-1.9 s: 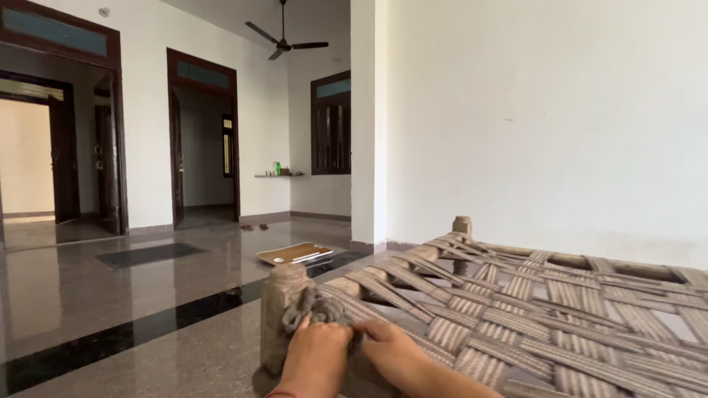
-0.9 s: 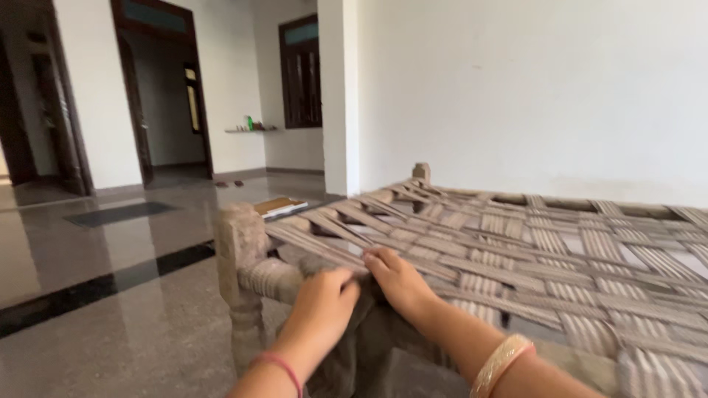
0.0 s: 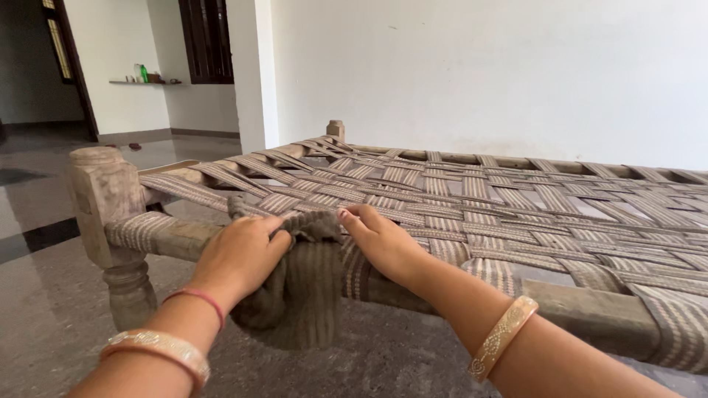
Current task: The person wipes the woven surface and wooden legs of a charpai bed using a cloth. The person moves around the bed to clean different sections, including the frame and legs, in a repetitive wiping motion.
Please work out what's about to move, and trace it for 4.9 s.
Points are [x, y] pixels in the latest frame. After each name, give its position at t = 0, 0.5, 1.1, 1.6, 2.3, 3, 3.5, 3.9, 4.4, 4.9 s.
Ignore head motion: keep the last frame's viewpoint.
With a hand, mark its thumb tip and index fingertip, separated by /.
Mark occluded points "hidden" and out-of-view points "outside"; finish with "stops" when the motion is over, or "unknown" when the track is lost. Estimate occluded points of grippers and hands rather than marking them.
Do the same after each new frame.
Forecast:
dark grey-brown cleaning cloth: [297, 282] [299, 278] [444, 284] [468, 294] [475, 252] outside [628, 336] outside [493, 298] [381, 250]
left hand: [287, 231]/[281, 233] [278, 239]/[278, 235] [429, 282]/[424, 265] [431, 212]/[454, 217] [429, 221]/[416, 247] [427, 234]/[414, 256] [434, 244]/[417, 260] [434, 245]/[418, 260] [357, 221]/[353, 224] [332, 223]/[336, 223]
right hand: [345, 215]/[354, 213] [356, 222]/[355, 216] [455, 211]/[431, 226] [461, 230]/[459, 198] [467, 260]/[470, 248] outside [509, 271]/[512, 256] [669, 246]/[684, 240] [405, 225]/[414, 214] [354, 228]/[354, 237]

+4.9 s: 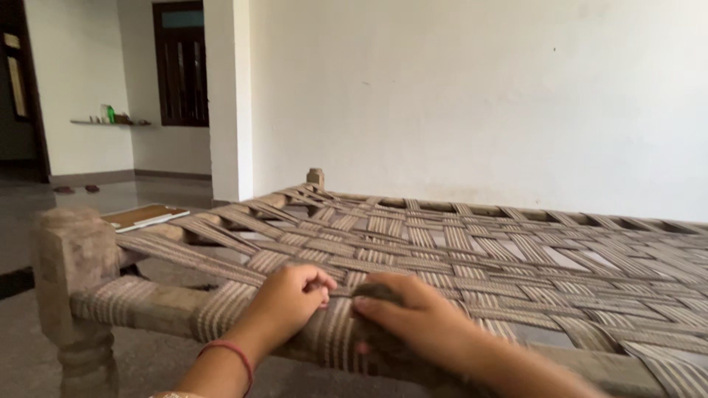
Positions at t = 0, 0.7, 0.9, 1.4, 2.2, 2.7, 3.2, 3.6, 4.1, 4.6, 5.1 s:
dark grey-brown cleaning cloth: [385, 326] [303, 333] [304, 338] [233, 335] [163, 321] outside [18, 260] [65, 263] [27, 377] [143, 375] outside
left hand: [325, 290]/[328, 288] [207, 297]/[207, 299] [194, 297]/[195, 300] [140, 297]/[143, 296] [68, 314]/[103, 291] [91, 286]/[32, 270] [81, 298]/[35, 284] [66, 313]/[24, 279] [42, 387]/[28, 360] outside outside
right hand: [356, 303]/[354, 310] [204, 300]/[222, 301] [195, 317]/[219, 319] [213, 258]/[222, 272] [106, 386]/[106, 393] outside [32, 277]/[36, 251] [58, 214]/[86, 204] outside [141, 382]/[163, 348] outside

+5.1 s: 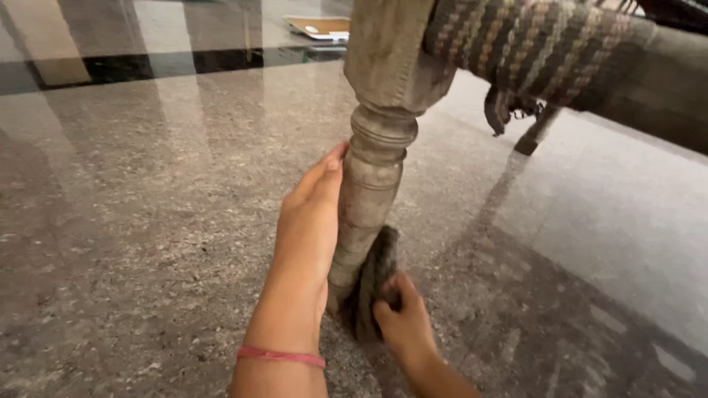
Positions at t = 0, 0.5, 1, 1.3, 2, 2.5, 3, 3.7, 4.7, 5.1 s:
dark grey-brown cleaning cloth: [373, 285] [336, 246] [316, 167] [356, 276] [365, 240] [390, 313] [355, 307] [352, 322] [403, 214] hidden
left hand: [334, 156]/[351, 145] [264, 188]/[297, 190] [253, 196]/[249, 200] [269, 211]/[271, 217] [325, 211]/[332, 213] [319, 214]/[333, 213] [319, 205]/[339, 206] [335, 187]/[351, 191] [314, 129]/[320, 132] [487, 3]/outside
right hand: [376, 296]/[379, 281] [311, 301]/[304, 264] [321, 227]/[301, 179] [304, 313]/[306, 295] [389, 214]/[382, 191] [427, 309]/[422, 296] [315, 306]/[322, 281] [374, 378]/[354, 359] [448, 225]/[414, 187] unknown

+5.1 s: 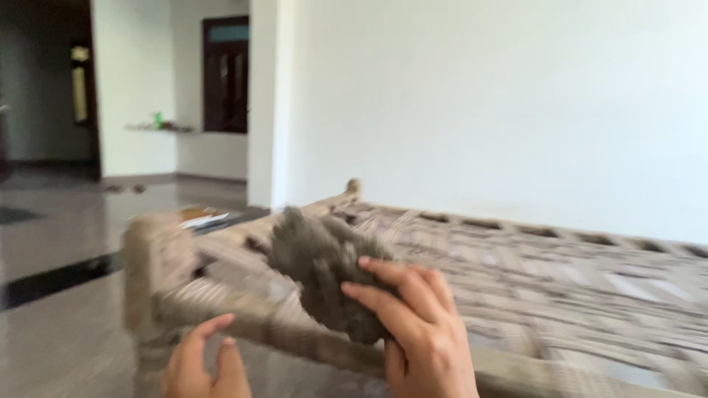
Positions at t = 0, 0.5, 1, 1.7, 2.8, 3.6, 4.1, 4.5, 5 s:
dark grey-brown cleaning cloth: [330, 274] outside outside outside outside outside outside outside outside
left hand: [229, 334]/[227, 317] [622, 342]/[613, 330] [664, 342]/[621, 355] [674, 328]/[638, 322] outside outside outside outside outside
right hand: [404, 346]/[360, 304] outside outside outside outside outside outside outside outside

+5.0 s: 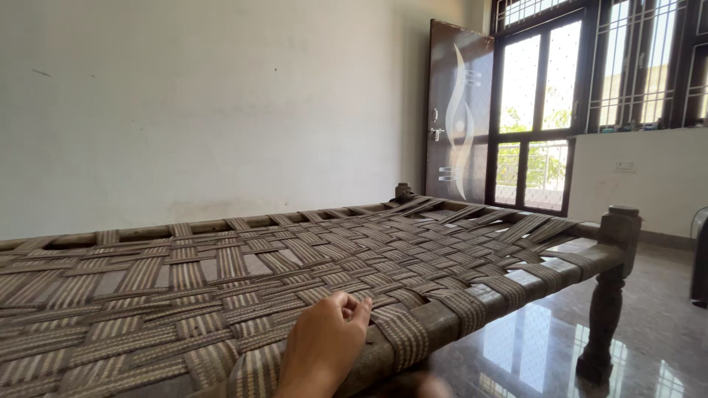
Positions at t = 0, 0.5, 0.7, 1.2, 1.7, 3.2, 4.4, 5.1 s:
dark grey-brown cleaning cloth: [410, 347] [433, 372] [373, 366] [372, 298] [175, 362] [188, 363] outside hidden
left hand: [367, 300]/[356, 317] [298, 321]/[276, 328] [263, 341]/[253, 343] [173, 350]/[149, 370] [131, 301]/[145, 315] outside outside outside
right hand: [543, 282]/[531, 261] [469, 351]/[463, 311] [385, 351]/[381, 329] [408, 284]/[404, 253] outside/[127, 383] [218, 331]/[224, 308] outside outside

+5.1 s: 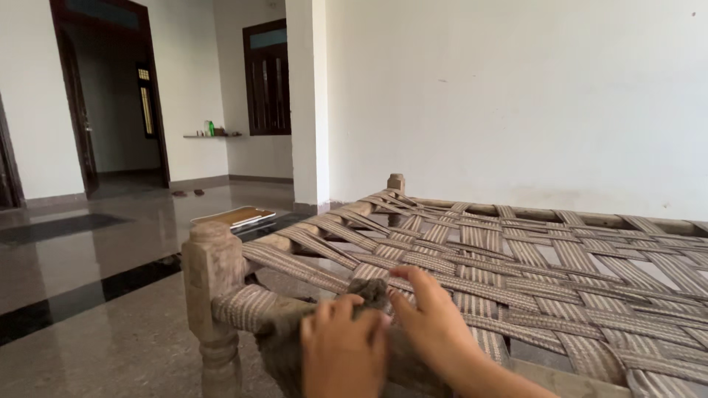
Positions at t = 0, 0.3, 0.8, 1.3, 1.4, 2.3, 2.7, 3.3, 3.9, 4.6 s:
dark grey-brown cleaning cloth: [304, 337] [268, 299] [189, 320] [184, 251] [155, 270] [168, 262] [205, 237] [164, 286] [187, 224] [205, 245]
left hand: [384, 323]/[376, 314] [267, 292]/[273, 288] [226, 304]/[230, 303] [208, 262]/[213, 252] [204, 264]/[209, 251] [231, 274]/[226, 270] [229, 224]/[214, 228] [172, 290]/[161, 285] [206, 256]/[189, 236] [209, 264]/[212, 241]
right hand: [392, 294]/[393, 273] [333, 324]/[332, 301] [275, 295]/[286, 275] [256, 266]/[268, 256] [253, 268]/[269, 254] [250, 270]/[267, 256] [244, 275]/[268, 258] [228, 285]/[259, 268] [237, 275]/[259, 263] [238, 277]/[261, 263]

